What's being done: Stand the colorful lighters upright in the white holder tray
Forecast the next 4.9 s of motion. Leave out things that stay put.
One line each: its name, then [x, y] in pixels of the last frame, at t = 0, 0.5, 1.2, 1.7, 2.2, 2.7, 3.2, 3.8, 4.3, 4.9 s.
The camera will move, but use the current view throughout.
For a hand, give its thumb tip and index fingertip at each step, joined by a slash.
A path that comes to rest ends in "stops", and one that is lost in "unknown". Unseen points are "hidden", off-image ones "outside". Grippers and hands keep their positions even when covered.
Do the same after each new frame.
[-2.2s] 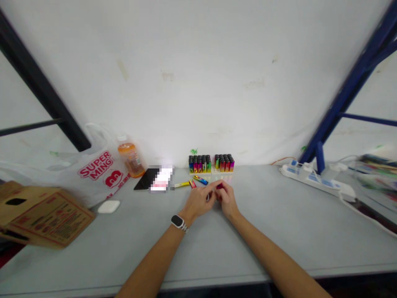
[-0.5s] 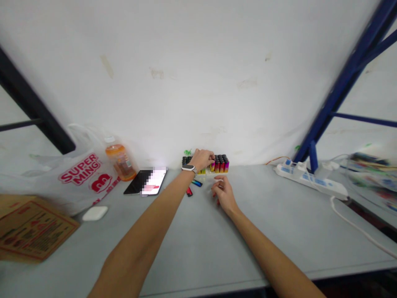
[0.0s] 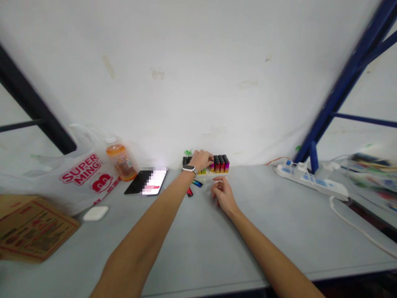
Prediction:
blue gradient lighter: [197, 183] [197, 183] [197, 183] [197, 183] [205, 183] [216, 183] [219, 184] [222, 188] stops
red and yellow gradient lighter: [190, 192] [190, 192] [190, 192] [190, 192] [190, 192] [206, 190] [207, 192] [208, 195] stops
left hand: [212, 163]/[213, 162] [210, 162]/[214, 162] [208, 172]/[213, 167] [190, 195]/[188, 184] [205, 195]/[206, 185] [209, 193]/[211, 184] [208, 190]/[209, 186] [210, 191]/[211, 195] stops
right hand: [213, 190]/[214, 181] [212, 191]/[213, 183] [212, 192]/[211, 186] [194, 194]/[191, 183] [208, 188]/[205, 182] [216, 185]/[217, 183] [222, 176]/[220, 174] [214, 185]/[218, 196] [215, 189]/[216, 196] [214, 189]/[216, 197]

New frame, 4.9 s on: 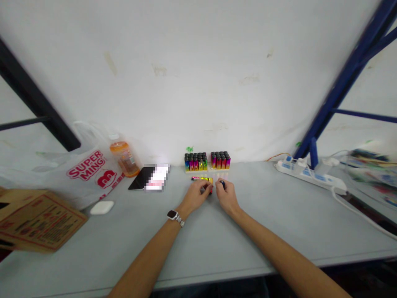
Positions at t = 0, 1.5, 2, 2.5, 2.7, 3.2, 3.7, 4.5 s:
blue gradient lighter: [223, 184] [223, 184] [222, 185] [221, 185] [220, 184] [215, 163] stops
left hand: [212, 186]/[212, 191] [212, 186]/[212, 191] [212, 183]/[215, 184] [217, 185]/[222, 180] [217, 183]/[219, 176] [217, 159]/[217, 158] stops
right hand: [217, 183]/[218, 191] [217, 184]/[218, 191] [214, 185]/[216, 186] [212, 185]/[215, 174] [212, 185]/[215, 173] [226, 176]/[230, 168] [226, 178]/[224, 176] [226, 178]/[224, 177]

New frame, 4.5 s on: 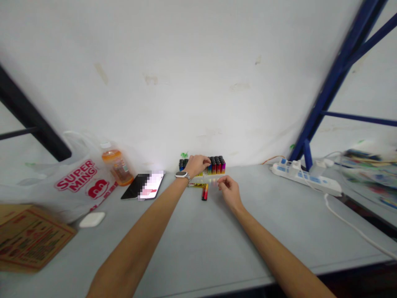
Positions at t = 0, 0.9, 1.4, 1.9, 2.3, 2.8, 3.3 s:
red and yellow gradient lighter: [205, 192] [206, 192] [211, 188] [215, 184] [223, 180] stops
yellow lighter: [197, 185] [197, 186] [194, 185] [191, 185] [189, 184] [193, 183] [193, 183]
left hand: [210, 164]/[211, 164] [198, 187]/[204, 185] [208, 195]/[210, 191] [202, 193]/[206, 189] [207, 188]/[209, 186] [213, 184]/[212, 183] [216, 184]/[214, 184]
right hand: [221, 184]/[219, 183] [203, 196]/[210, 198] [209, 187]/[214, 192] [213, 185]/[210, 185] [221, 181]/[222, 183] stops

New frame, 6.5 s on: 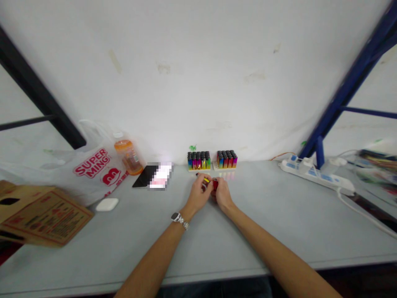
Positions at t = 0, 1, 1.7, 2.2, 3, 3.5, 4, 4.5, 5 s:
red and yellow gradient lighter: [215, 185] [215, 187] [212, 175] [215, 154] [217, 157] [218, 156] [216, 155] stops
left hand: [212, 182]/[212, 182] [214, 180]/[214, 176] [213, 174]/[213, 170] [214, 150]/[217, 150] [216, 153]/[219, 152] [216, 152]/[218, 154] [211, 152]/[217, 149] [194, 179]/[204, 173] [207, 181]/[205, 174]
right hand: [215, 178]/[213, 187] [213, 176]/[211, 185] [214, 177]/[215, 174] [229, 169]/[227, 170] [224, 171]/[218, 180] [223, 172]/[217, 180] [217, 177]/[216, 181] [206, 182]/[208, 181] [220, 175]/[219, 186]

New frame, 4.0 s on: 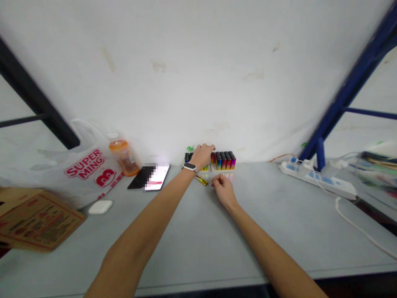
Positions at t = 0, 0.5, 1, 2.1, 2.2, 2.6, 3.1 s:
yellow lighter: [202, 180] [201, 181] [209, 180] [208, 189] [208, 189] [210, 188] [213, 187]
left hand: [208, 153]/[215, 150] [191, 182]/[201, 175] [203, 184]/[202, 176] [209, 183]/[209, 177] [210, 183]/[210, 177] [211, 184]/[208, 181] [214, 186]/[213, 184]
right hand: [214, 180]/[213, 184] [203, 185]/[205, 184] [217, 178]/[216, 189] [209, 171]/[205, 187] [210, 172]/[205, 187] [212, 173]/[209, 188] unknown

